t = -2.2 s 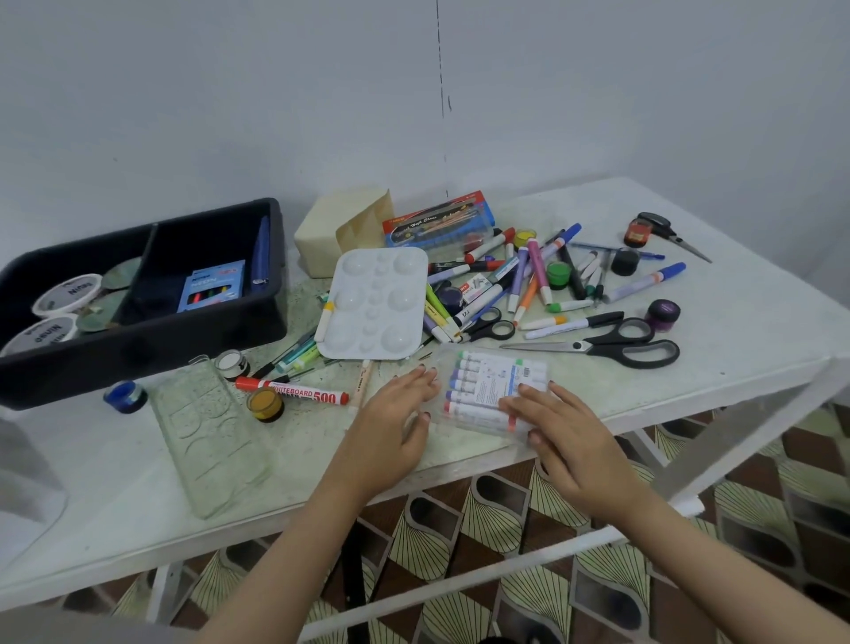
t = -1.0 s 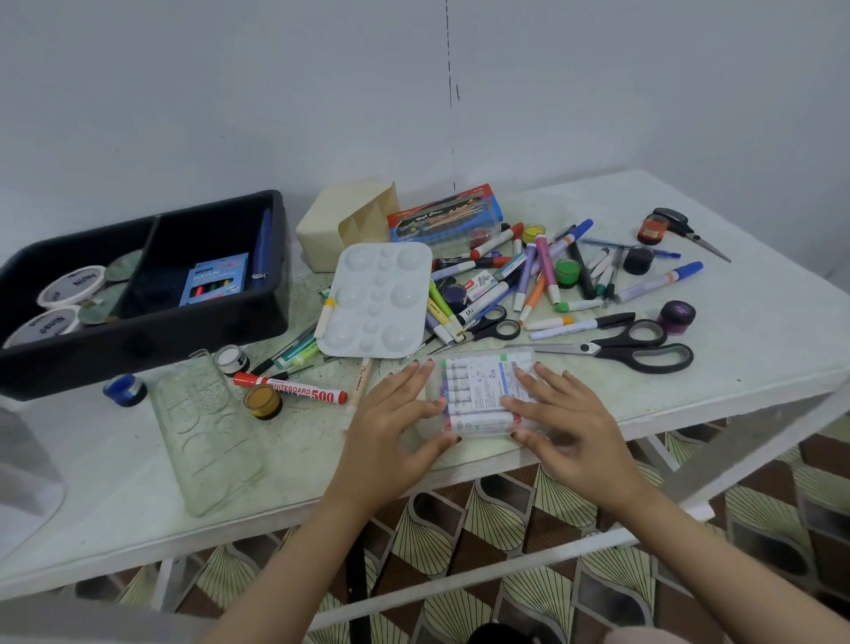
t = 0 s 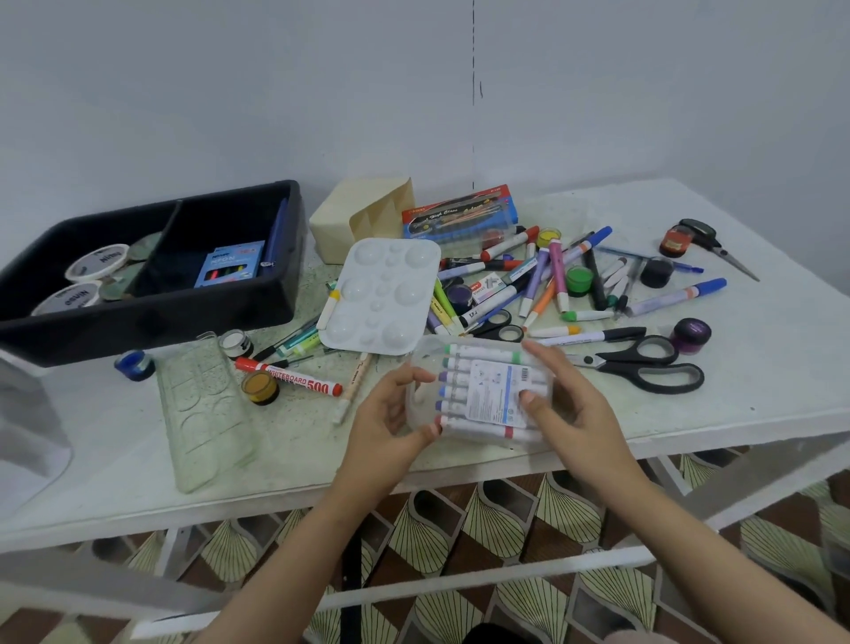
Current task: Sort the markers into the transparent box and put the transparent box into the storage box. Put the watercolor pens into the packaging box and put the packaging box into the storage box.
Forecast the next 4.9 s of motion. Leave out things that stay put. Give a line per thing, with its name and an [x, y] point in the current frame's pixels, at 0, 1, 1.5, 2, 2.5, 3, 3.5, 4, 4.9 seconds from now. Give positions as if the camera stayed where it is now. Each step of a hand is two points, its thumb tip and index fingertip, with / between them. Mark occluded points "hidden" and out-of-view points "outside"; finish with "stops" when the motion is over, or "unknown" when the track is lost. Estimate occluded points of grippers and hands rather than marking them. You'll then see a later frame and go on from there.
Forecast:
transparent marker box: [483, 392] [342, 334] [219, 235] [218, 262] [211, 273] [217, 270] stops
clear ridged plastic pen tray: [469, 239] [469, 239] [469, 239] [469, 239] [469, 239] [469, 239] [469, 239] [456, 240] [453, 247]
left hand: [442, 429]/[437, 387] [291, 347]/[291, 301] [155, 273]/[143, 239] [160, 282]/[143, 249] [160, 281]/[137, 248] [210, 295]/[219, 273] [341, 335]/[348, 301] [345, 334]/[350, 304] [348, 336]/[351, 307]
right hand: [516, 391]/[514, 340] [367, 341]/[361, 320] [234, 229]/[225, 208] [225, 257]/[221, 243] [209, 275]/[225, 268] [326, 230]/[319, 213] [488, 225]/[486, 217] [472, 233]/[475, 218] [496, 231]/[481, 221]

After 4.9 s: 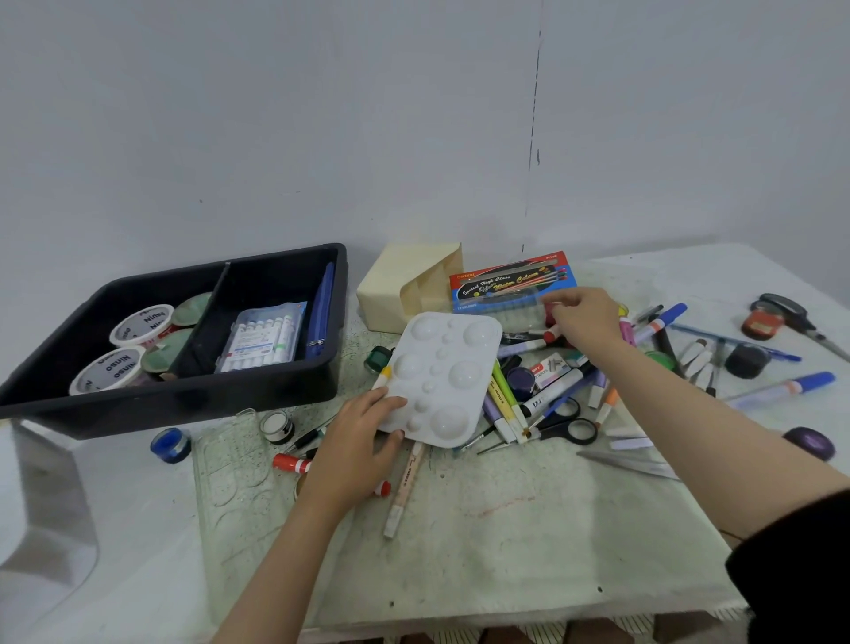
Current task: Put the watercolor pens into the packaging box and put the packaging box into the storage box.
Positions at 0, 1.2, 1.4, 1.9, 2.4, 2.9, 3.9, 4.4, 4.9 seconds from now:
clear ridged plastic pen tray: [507, 316] [531, 329] [535, 453] [570, 530] [598, 524] stops
white pen with light green tip: [666, 410] [666, 410] [666, 410] [666, 410] [663, 407] [660, 416] [654, 510] [644, 514] [649, 517]
white pen with orange tip: [627, 432] [627, 432] [627, 432] [627, 432] [627, 432] [640, 431] [620, 502] stops
left hand: [402, 427]/[405, 392] [409, 401]/[408, 367] [494, 473]/[464, 397] [519, 592]/[507, 508] [551, 507]/[546, 457] [629, 427]/[649, 416] [634, 509]/[643, 473] [639, 507]/[642, 474] [643, 508]/[638, 474]
right hand: [561, 307]/[543, 295] [619, 366]/[606, 341] [641, 449]/[623, 426] [673, 544]/[658, 525] [690, 417]/[667, 398] [682, 410]/[666, 401] [659, 508]/[659, 485] [643, 504]/[630, 469] [657, 525]/[632, 486]

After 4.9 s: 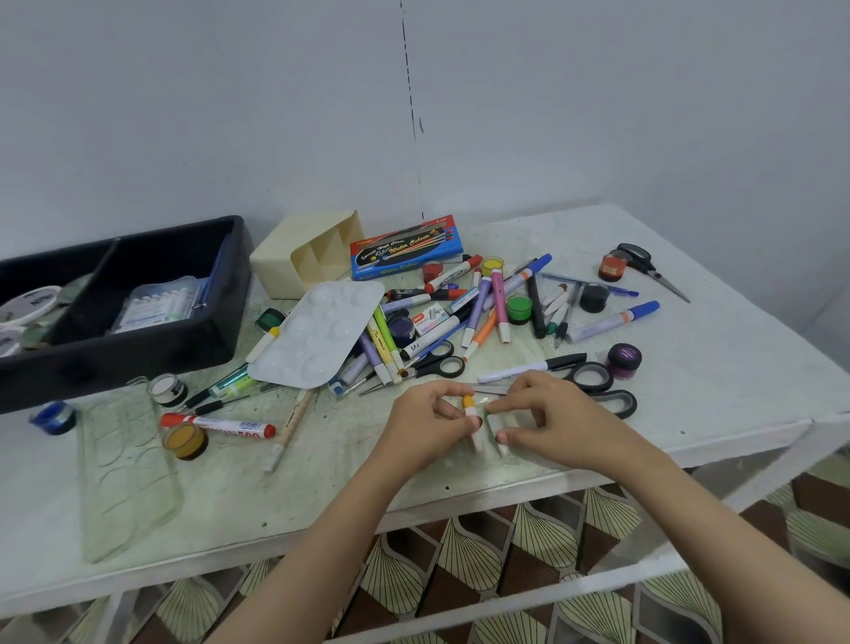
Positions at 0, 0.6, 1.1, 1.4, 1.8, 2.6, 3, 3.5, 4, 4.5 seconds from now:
white pen with orange tip: [473, 422] [483, 428] stops
white pen with dark green tip: [556, 319] [556, 319] [556, 319] [556, 319] [556, 319] [561, 322] [564, 323] [589, 308] [614, 318] [493, 403]
white pen with brown tip: [555, 304] [555, 304] [555, 304] [555, 304] [555, 304] hidden hidden hidden [549, 263] [457, 401]
left hand: [482, 419]/[479, 391] [487, 415]/[483, 394] [494, 428]/[492, 401] [507, 445]/[495, 400] [502, 418]/[489, 382] [527, 285]/[533, 277] [556, 280]/[551, 277] [547, 285]/[546, 282] [552, 276]/[562, 258] [464, 386]/[459, 371]
right hand: [491, 430]/[477, 403] [490, 439]/[477, 401] [490, 440]/[478, 401] [492, 438]/[482, 401] [519, 365]/[507, 360] [541, 316]/[541, 315] [575, 323]/[549, 320] [573, 310]/[566, 296] [594, 316]/[596, 298] [491, 387]/[489, 368]

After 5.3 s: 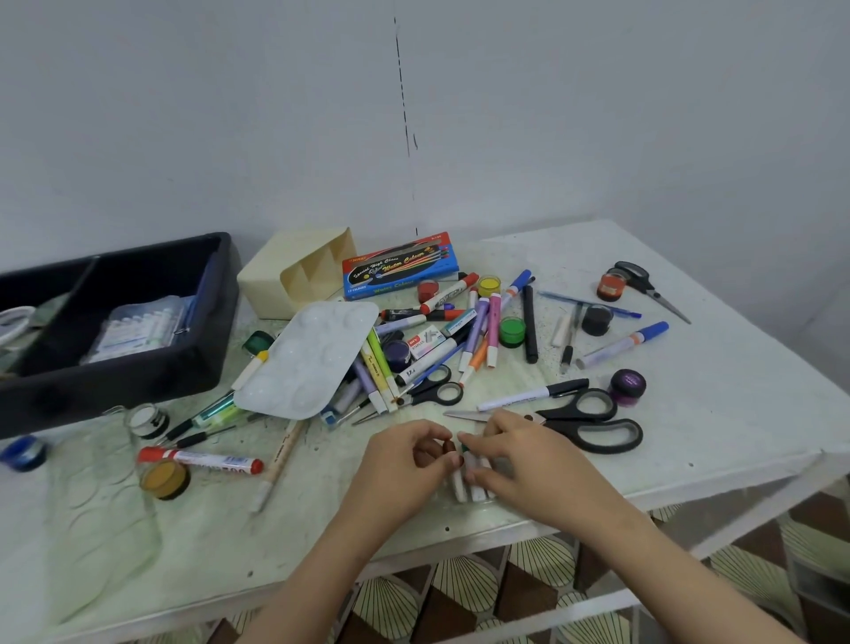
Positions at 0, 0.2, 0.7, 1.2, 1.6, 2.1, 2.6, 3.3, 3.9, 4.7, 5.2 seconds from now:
white pen with red tip: hidden hidden hidden hidden hidden hidden hidden hidden hidden [440, 290] [417, 424]
white pen with white tip: [562, 329] [562, 329] [562, 329] [562, 329] [562, 329] [562, 329] [562, 329] hidden hidden [523, 341] [449, 455]
left hand: [460, 454]/[459, 437] [458, 456]/[458, 434] [460, 470]/[460, 440] [455, 460]/[459, 427] [436, 430]/[440, 429] [472, 482]/[463, 442] [475, 485]/[462, 447] [446, 367]/[455, 358] [470, 281]/[469, 283] [452, 281]/[446, 253] [425, 412]/[426, 389]
right hand: [458, 459]/[445, 419] [457, 463]/[445, 429] [462, 474]/[449, 428] [462, 475]/[447, 419] [461, 478]/[441, 434] [472, 470]/[459, 428] [465, 475]/[457, 423] [537, 335]/[536, 322] [545, 328]/[547, 304] [523, 327]/[519, 302] [441, 441]/[435, 424]

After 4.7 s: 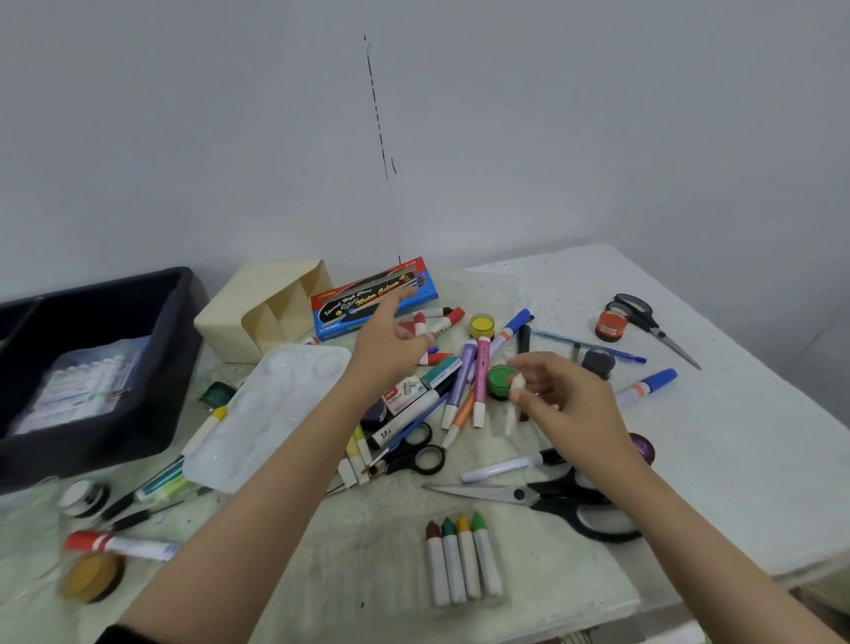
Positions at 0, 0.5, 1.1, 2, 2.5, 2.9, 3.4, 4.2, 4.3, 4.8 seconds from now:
white pen with red tip: [421, 335] [401, 493] [401, 525] [402, 523] [419, 541] [422, 546] [421, 545] [420, 559] stops
white pen with white tip: [514, 404] [429, 546] [429, 554] [430, 555] [432, 554] [432, 550] [432, 544] [436, 557] stops
left hand: [433, 330]/[426, 297] [398, 498]/[399, 469] [392, 537]/[389, 508] [392, 537]/[390, 507] [413, 557]/[409, 501] [413, 578]/[413, 516] [416, 592]/[414, 521] [370, 357]/[379, 349] [370, 336]/[383, 332] [388, 341]/[394, 343]
right hand: [513, 389]/[508, 363] [415, 537]/[407, 519] [396, 556]/[407, 524] [401, 606]/[400, 539] [409, 607]/[398, 530] [412, 609]/[397, 527] [412, 601]/[403, 525] [437, 331]/[430, 327] [440, 308]/[434, 309] [437, 303]/[438, 302]

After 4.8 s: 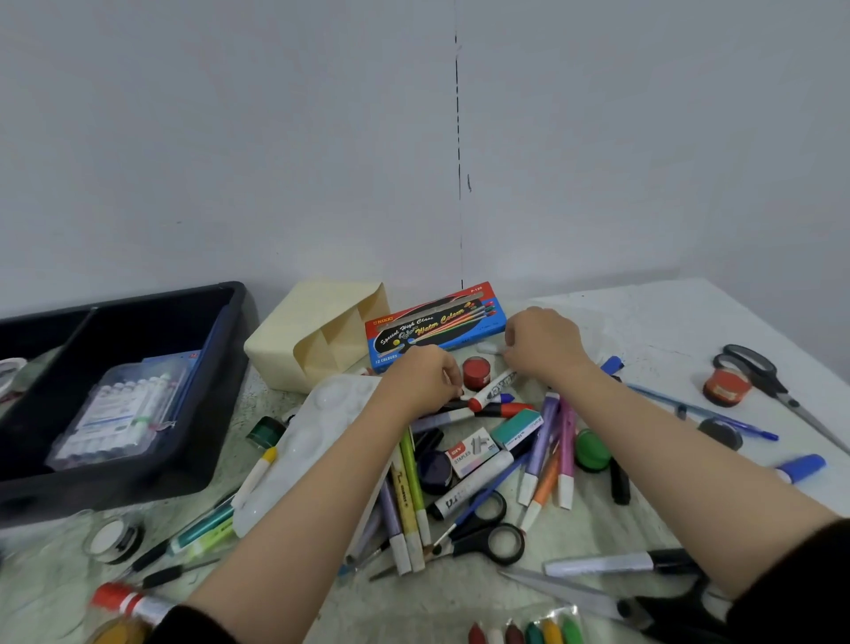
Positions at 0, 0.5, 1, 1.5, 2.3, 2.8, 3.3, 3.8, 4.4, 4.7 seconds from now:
white pen with blue tip: hidden hidden hidden [465, 391] outside outside outside outside outside outside
white pen with black tip: [491, 348] [503, 347] [567, 366] [567, 449] outside outside outside outside stops
left hand: [454, 382]/[460, 385] [477, 389]/[483, 391] [502, 395]/[498, 393] [468, 401]/[476, 361] outside/[436, 610] outside/[431, 613] outside/[432, 610] outside/[435, 642] outside/[448, 609] outside
right hand: [511, 341]/[511, 340] [520, 344]/[515, 340] [578, 363]/[572, 353] [584, 435]/[582, 419] outside/[447, 632] outside/[444, 643] outside outside outside outside

